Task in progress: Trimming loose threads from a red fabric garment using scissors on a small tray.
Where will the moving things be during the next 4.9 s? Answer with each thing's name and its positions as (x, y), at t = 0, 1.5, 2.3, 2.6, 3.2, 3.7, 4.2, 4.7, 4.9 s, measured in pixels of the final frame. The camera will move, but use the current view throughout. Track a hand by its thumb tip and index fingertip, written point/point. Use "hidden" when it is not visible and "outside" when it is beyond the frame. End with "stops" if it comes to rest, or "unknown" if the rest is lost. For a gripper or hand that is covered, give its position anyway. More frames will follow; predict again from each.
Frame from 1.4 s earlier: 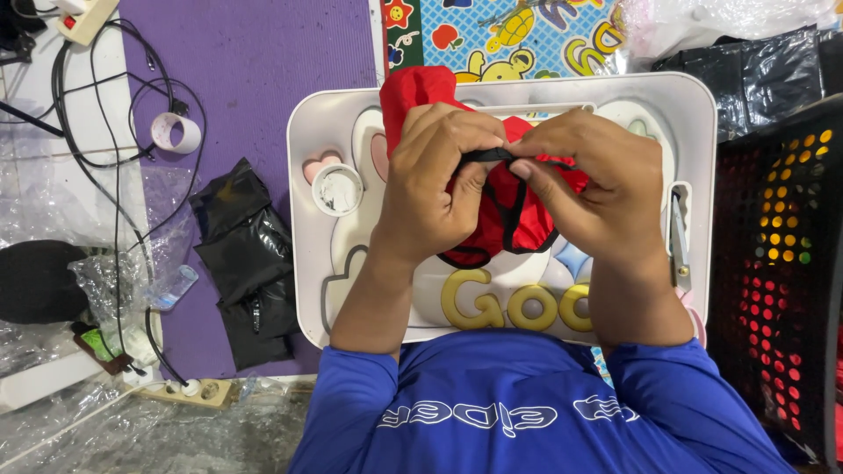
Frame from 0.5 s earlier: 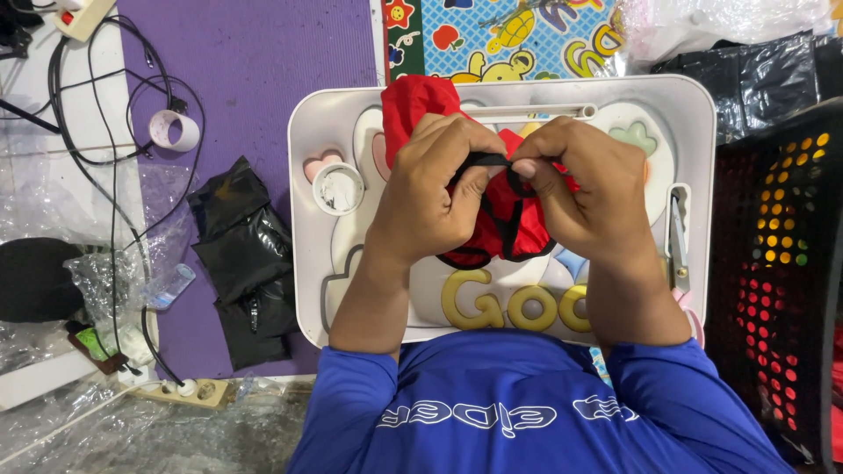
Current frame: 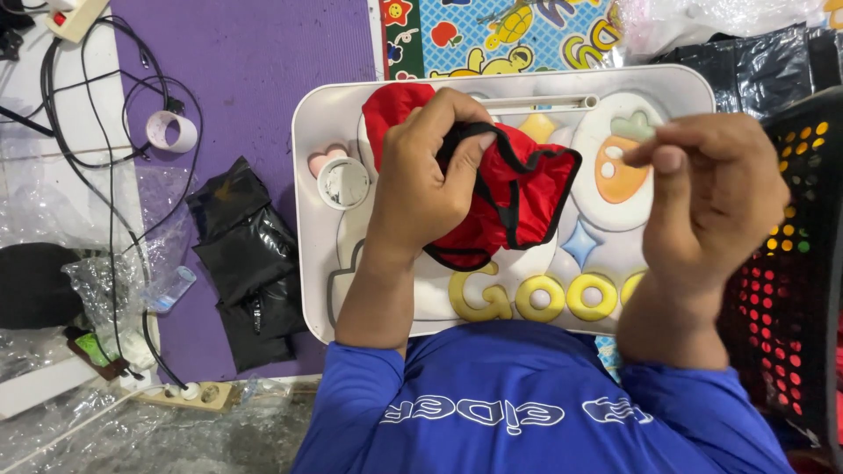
red fabric garment with black trim: (485, 182) (471, 192) (488, 236) stops
pink-handled scissors: hidden (676, 252) (601, 242) (572, 242) (563, 243) (568, 239) (572, 251) (573, 238) (600, 224)
left hand: (486, 143)/(487, 131) (486, 147)/(483, 137) (509, 146)/(516, 142) (519, 152)/(526, 150) (514, 168)/(521, 156) (512, 175)/(521, 167) (517, 181)/(526, 168) (515, 179)/(522, 166) (514, 170)/(523, 161)
right hand: (661, 141)/(669, 135) (659, 312)/(684, 317) (592, 346)/(580, 271) (572, 324)/(567, 276) (578, 325)/(561, 273) (577, 315)/(573, 273) (590, 335)/(572, 288) (582, 314)/(580, 274) (594, 300)/(596, 262)

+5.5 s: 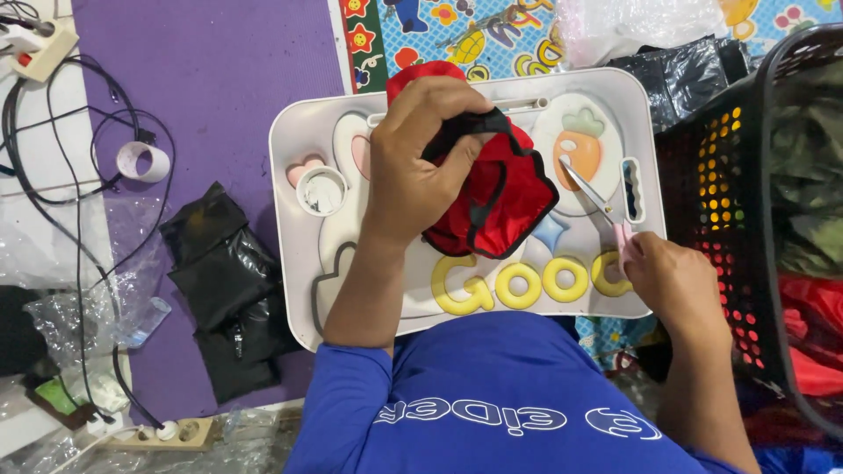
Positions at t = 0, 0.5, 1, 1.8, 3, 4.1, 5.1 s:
red fabric garment with black trim: (482, 174) (481, 170) (476, 163) (464, 170) (485, 171) (486, 159) (486, 159)
left hand: (481, 141)/(485, 110) (475, 142)/(472, 101) (464, 142)/(473, 105) (469, 144)/(463, 107) (474, 123)/(481, 109) (498, 134)/(502, 118) (504, 133)/(500, 109)
right hand: (633, 260)/(644, 254) (626, 272)/(641, 264) (679, 435)/(617, 455) (489, 162)/(486, 116) (537, 131)/(509, 129) (515, 114)/(514, 110) (509, 119)/(521, 124)

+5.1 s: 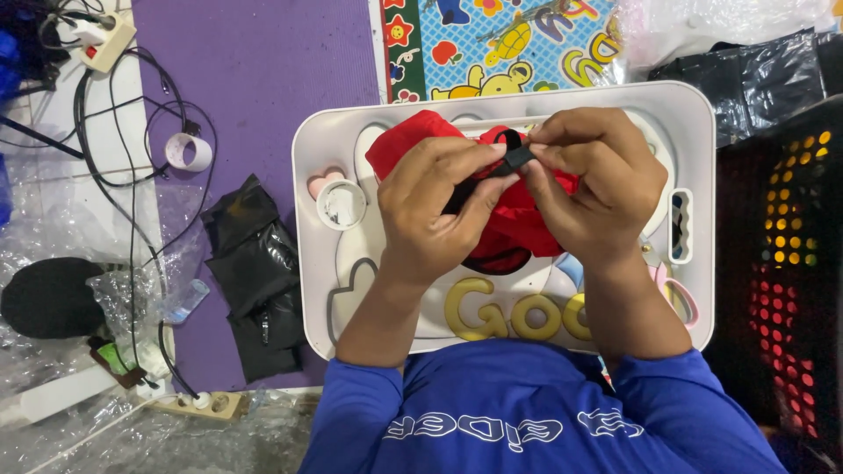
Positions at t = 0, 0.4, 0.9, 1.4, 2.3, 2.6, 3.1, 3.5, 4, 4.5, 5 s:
red fabric garment with black trim: (493, 195) (492, 198) (490, 202) (491, 180) (505, 194) (512, 197) (512, 203) (512, 164) (518, 165) (526, 190) (525, 188)
left hand: (513, 169)/(507, 146) (515, 175)/(508, 157) (515, 178)/(508, 156) (446, 148)/(466, 163) (442, 161)/(454, 176) (422, 160)/(437, 172) (493, 168)/(503, 156) (452, 160)/(438, 184) (441, 166)/(426, 183) (436, 165)/(438, 182) (491, 173)/(498, 157)
right hand: (523, 151)/(538, 155) (520, 160)/(534, 157) (519, 157)/(520, 170) (545, 135)/(563, 145) (599, 129)/(588, 130) (629, 124)/(616, 120) (525, 159)/(556, 118) (588, 134)/(603, 166) (602, 142)/(627, 160) (630, 125)/(624, 129) (517, 168)/(529, 138)

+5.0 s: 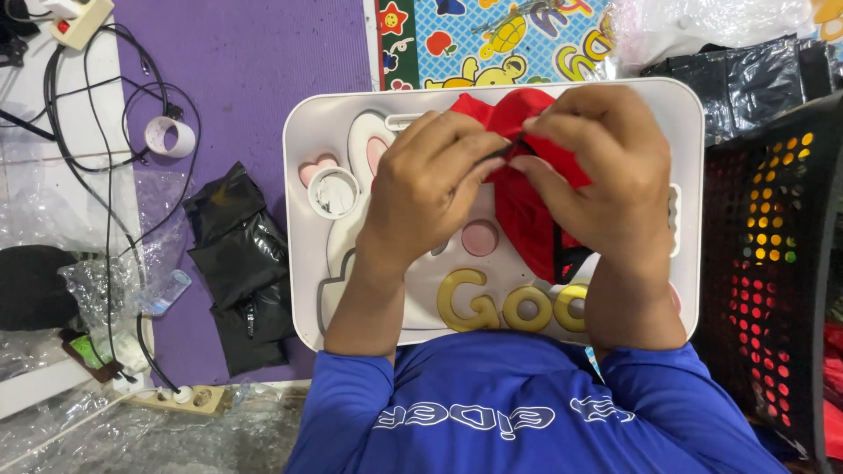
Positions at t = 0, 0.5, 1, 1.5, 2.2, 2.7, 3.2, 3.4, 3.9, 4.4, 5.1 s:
red fabric garment with black trim: (529, 178) (528, 157) (536, 157) (530, 169) (535, 188) (542, 182) (540, 185) (536, 182) (525, 171) (515, 193) (530, 194)
left hand: (495, 161)/(504, 145) (454, 144)/(441, 165) (416, 149)/(395, 191) (418, 172)/(407, 191) (477, 168)/(477, 158) (437, 168)/(445, 136) (486, 179)/(491, 163) (475, 166)/(453, 185) (445, 158)/(461, 156) (387, 148)/(407, 146) (472, 156)/(468, 147)
right hand: (520, 158)/(534, 127) (597, 116)/(609, 140) (634, 111)/(657, 158) (621, 121)/(650, 135) (584, 159)/(578, 165) (638, 110)/(636, 117) (522, 169)/(541, 164) (566, 146)/(580, 163) (631, 119)/(640, 136) (624, 124)/(618, 124) (571, 137)/(596, 113)

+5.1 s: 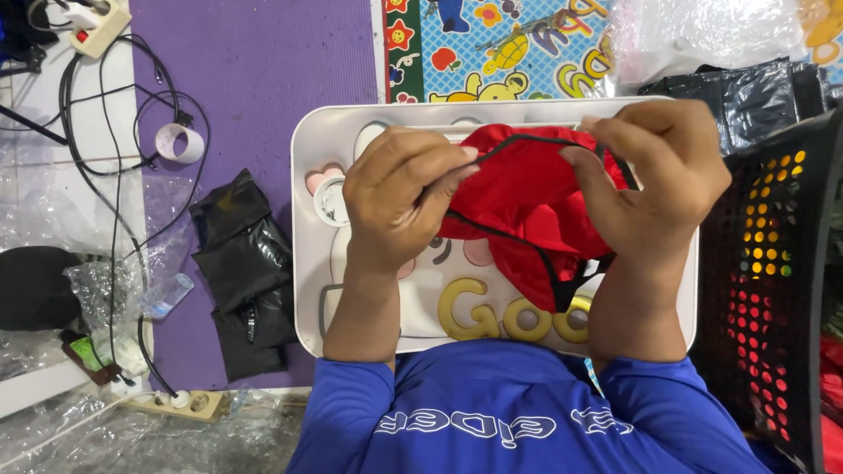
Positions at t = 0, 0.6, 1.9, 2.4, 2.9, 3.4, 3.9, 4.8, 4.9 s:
red fabric garment with black trim: (529, 200) (527, 186) (526, 191) (515, 148) (499, 189) (493, 197) (507, 182) (555, 147) (555, 142)
left hand: (474, 162)/(471, 153) (431, 158)/(431, 175) (481, 165)/(475, 182) (406, 160)/(391, 182) (400, 154)/(408, 161) (419, 160)/(428, 167) (461, 160)/(479, 151) (411, 148)/(399, 165) (389, 144)/(379, 176)
right hand: (569, 146)/(594, 123) (635, 147)/(655, 185) (577, 148)/(583, 171) (689, 112)/(693, 159) (682, 114)/(690, 130) (633, 126)/(659, 123) (553, 148)/(597, 121) (769, 126)/(783, 110) (798, 123)/(813, 116)

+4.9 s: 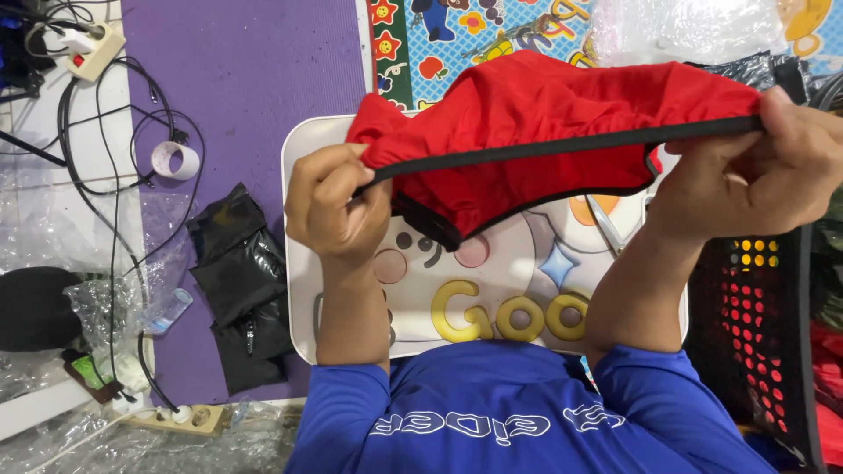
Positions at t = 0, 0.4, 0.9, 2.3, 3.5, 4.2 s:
red fabric garment with black trim: (533, 138) (526, 136) (508, 148) (493, 170) (499, 175) (503, 173)
left hand: (373, 146)/(363, 177) (369, 154)/(352, 191) (451, 169)/(396, 154) (498, 216)/(497, 184) (473, 173)/(467, 154) (483, 173)/(492, 159)
right hand: (767, 113)/(778, 105) (757, 111)/(762, 108) (677, 79)/(675, 68) (543, 168)/(539, 147) (551, 150)/(545, 126) (564, 148)/(560, 151)

